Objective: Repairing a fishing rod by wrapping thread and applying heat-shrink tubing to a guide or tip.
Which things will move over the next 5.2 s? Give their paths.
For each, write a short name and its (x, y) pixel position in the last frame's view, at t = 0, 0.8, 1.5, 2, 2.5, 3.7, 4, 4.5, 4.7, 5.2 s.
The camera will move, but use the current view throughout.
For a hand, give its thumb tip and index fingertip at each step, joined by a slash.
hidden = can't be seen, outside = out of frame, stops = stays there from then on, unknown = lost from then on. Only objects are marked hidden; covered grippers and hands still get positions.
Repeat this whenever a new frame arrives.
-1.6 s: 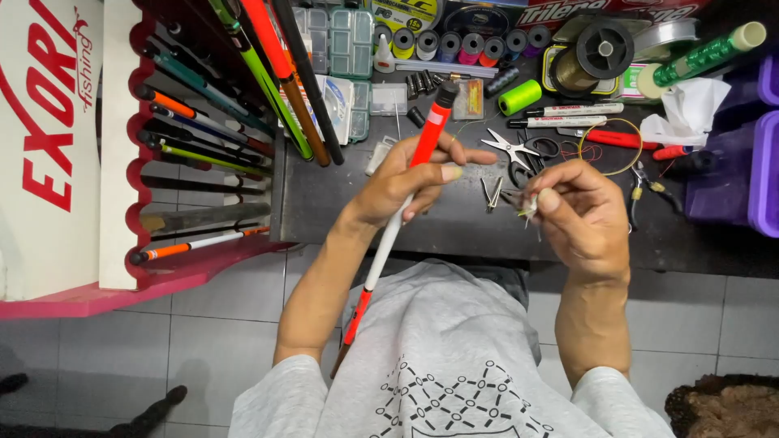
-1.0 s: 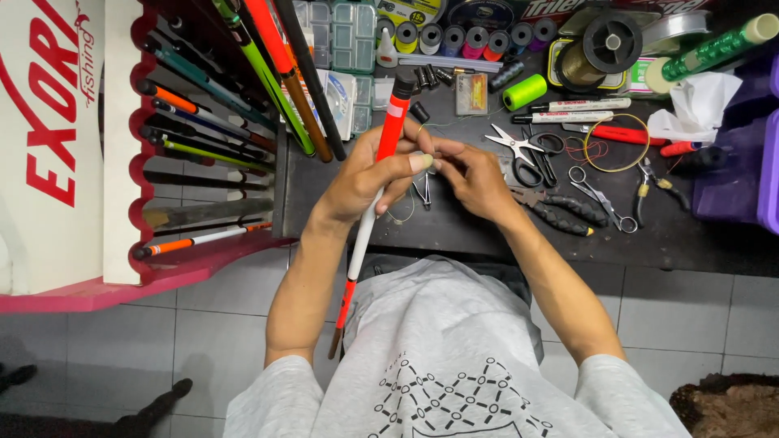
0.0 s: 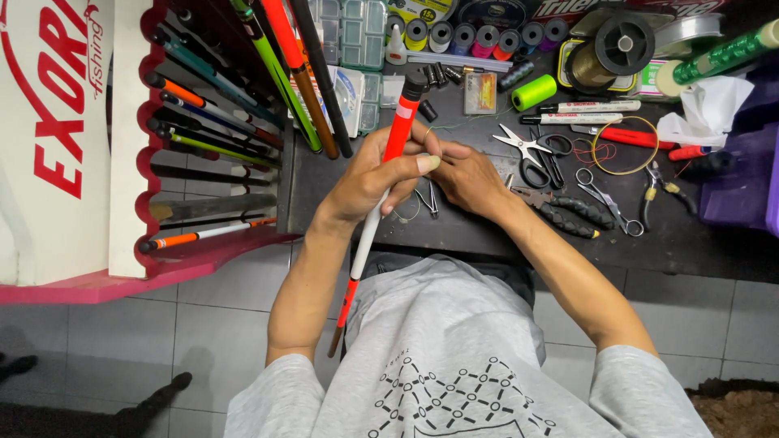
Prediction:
red and white fishing rod: (379, 204) (381, 208) (384, 207) (384, 207) (387, 216) (394, 222) (389, 222) (386, 225) (392, 227) (416, 238)
small bunch of thread scraps: hidden hidden (490, 143) (536, 150) (588, 157) (620, 232) (572, 293) hidden hidden hidden
small white sticker: (404, 111) (409, 115) (407, 115) (407, 117) (397, 140) (389, 159) (386, 159) (387, 160) (398, 161) (442, 170)
left hand: (432, 164)/(442, 150) (437, 165)/(449, 152) (433, 163)/(440, 156) (434, 164)/(441, 157) (427, 183)/(434, 174) (424, 198)/(430, 193) (421, 197)/(428, 193) (418, 198)/(429, 188) (429, 200)/(441, 189) (463, 206)/(481, 191)
right hand: (429, 170)/(431, 172) (431, 183)/(429, 179) (489, 141)/(492, 138) (498, 135)/(498, 133) (601, 147)/(606, 137) (631, 229)/(634, 227) (570, 288)/(571, 289) (550, 294)/(549, 293) (560, 297)/(552, 301) (560, 232)/(553, 222)

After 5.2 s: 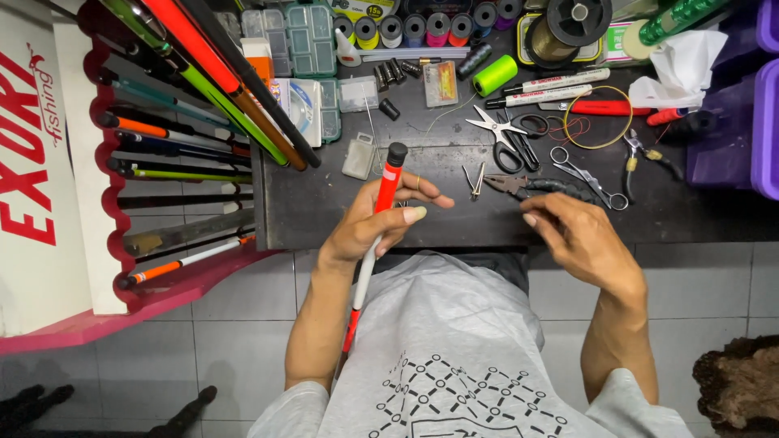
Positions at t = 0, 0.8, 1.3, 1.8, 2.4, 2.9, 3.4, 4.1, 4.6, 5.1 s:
red and white fishing rod: (372, 247) (403, 217) (432, 216) (447, 158) (463, 113) (465, 99) (461, 91) stops
small white sticker: (389, 175) (416, 146) (464, 123) (495, 52) (517, 3) outside outside outside outside outside
left hand: (414, 210)/(435, 191) (429, 182)/(447, 166) (483, 172)/(467, 184) (476, 93)/(502, 111) (498, 42)/(527, 74) (494, 33)/(506, 77) (486, 21)/(482, 83) (486, 29)/(510, 61) (489, 22)/(509, 63) (496, 28)/(522, 52)
right hand: (529, 220)/(522, 210) (521, 174)/(516, 171) (506, 120)/(487, 96) (511, 59)/(499, 62) (525, 15)/(502, 1) outside/(498, 9) outside outside/(498, 26) outside/(500, 26) outside/(523, 43)

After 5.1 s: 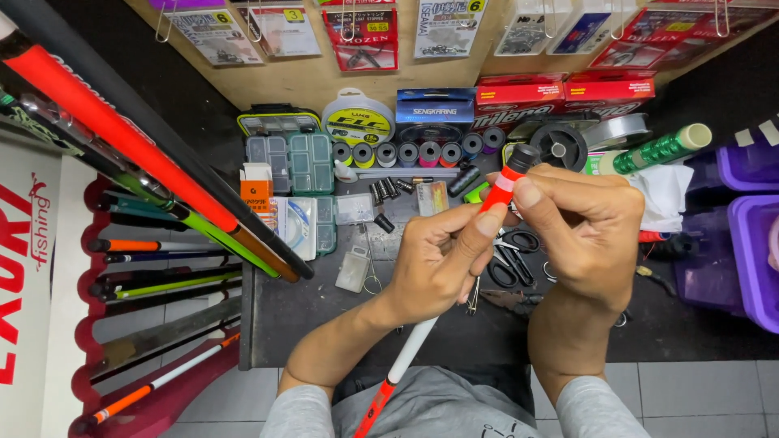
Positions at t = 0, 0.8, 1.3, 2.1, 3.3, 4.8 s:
red and white fishing rod: (460, 265) (463, 235) (465, 232) (468, 223) stops
left hand: (492, 218)/(517, 229) (504, 217)/(503, 191) (507, 216)/(506, 195) (503, 210)/(503, 192) (507, 213)/(506, 193) (510, 214)/(492, 207)
right hand: (517, 181)/(518, 225) (521, 178)/(563, 142) (522, 172)/(569, 153) (531, 172)/(587, 161) (531, 177)/(586, 165) (532, 176)/(579, 172)

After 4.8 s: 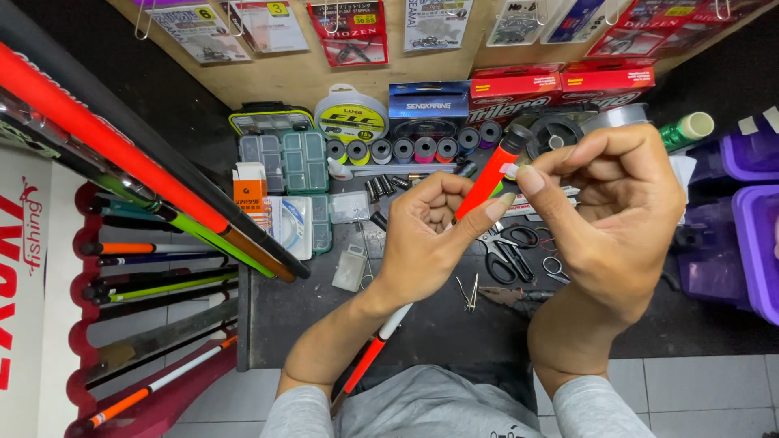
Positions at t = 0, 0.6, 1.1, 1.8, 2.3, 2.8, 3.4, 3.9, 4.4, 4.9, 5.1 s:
red and white fishing rod: (460, 219) (458, 218) (457, 220) (419, 232) (404, 256) (406, 270) (373, 289) (369, 292) (391, 287) (388, 288) (384, 287)
small white sticker: (510, 170) (510, 172) (512, 175) (549, 196) (476, 236) (477, 251) (441, 267) (439, 272) (461, 272) (458, 274) (453, 273)
small clear box with orange and yellow contents: hidden hidden hidden hidden hidden hidden hidden hidden (505, 248) (450, 301) (450, 301)
left hand: (504, 208)/(486, 201) (503, 208)/(482, 200) (505, 208)/(480, 201) (462, 216)/(451, 212) (459, 241)/(446, 200) (457, 255)/(455, 225) (425, 272)/(423, 234) (420, 277)/(418, 239) (447, 276)/(445, 238) (444, 277)/(442, 242) (438, 276)/(436, 239)
right hand: (525, 169)/(574, 163) (524, 171)/(576, 169) (525, 175)/(576, 176) (574, 204)/(605, 196) (492, 232)/(527, 223) (500, 234)/(527, 227) (427, 225)/(426, 197) (434, 226)/(435, 203) (518, 214)/(554, 214) (465, 245)/(458, 241) (459, 249)/(449, 245)

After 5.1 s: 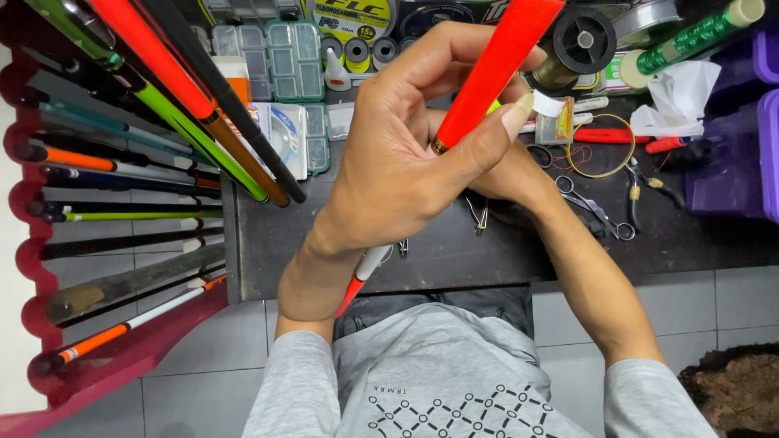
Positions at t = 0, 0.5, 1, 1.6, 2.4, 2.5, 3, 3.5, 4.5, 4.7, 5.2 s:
red and white fishing rod: (446, 139) (445, 140) (448, 140) (455, 138) (483, 149) (483, 148) (480, 146) (484, 150) (468, 145) stops
small white sticker: (548, 105) (548, 105) (549, 107) (555, 106) (581, 132) (578, 130) (580, 130) (586, 137) hidden hidden hidden
left hand: (525, 111)/(527, 58) (526, 112)/(528, 53) (527, 112)/(532, 55) (529, 111)/(537, 55) (562, 132)/(580, 84) (562, 129)/(575, 84) (559, 128)/(564, 75) (564, 128)/(570, 81) (538, 119)/(558, 66) stops
right hand: (476, 160)/(466, 156) (485, 175)/(499, 183) (474, 177)/(477, 175) (505, 162)/(520, 169) (605, 139)/(623, 124) (605, 140)/(627, 125) (613, 148)/(666, 124) (606, 144)/(621, 139) (510, 144)/(520, 126) (512, 139)/(521, 117) (513, 131)/(521, 107)

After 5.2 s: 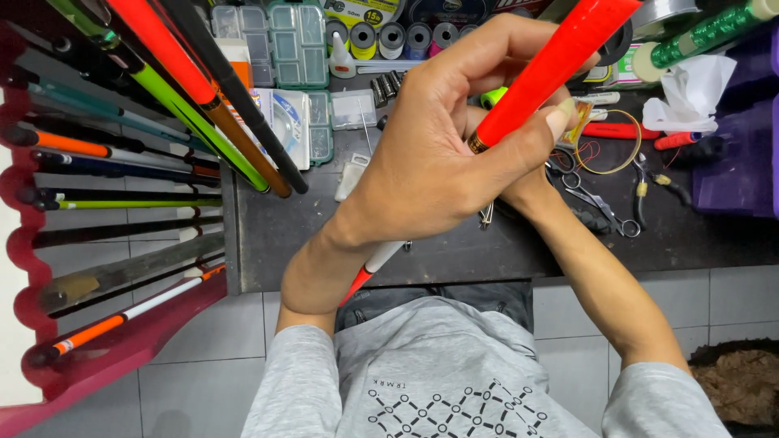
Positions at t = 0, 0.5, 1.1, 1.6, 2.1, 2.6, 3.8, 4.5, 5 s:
red and white fishing rod: (483, 137) (481, 134) (480, 132) (478, 130) (462, 126) (466, 125) (454, 122) (458, 118) (455, 130)
left hand: (566, 111)/(584, 57) (560, 107)/(580, 53) (561, 105)/(581, 48) (563, 103)/(579, 46) (544, 100)/(561, 36) (549, 97)/(565, 39) (534, 94)/(555, 26) (537, 94)/(522, 49) (508, 100)/(502, 76)
right hand: (522, 125)/(531, 101) (532, 148)/(539, 131) (539, 153)/(547, 136) (540, 149)/(549, 133) (542, 144)/(553, 129) (543, 137)/(554, 122) (549, 122)/(564, 109) (537, 90)/(557, 72) (574, 141)/(595, 135)

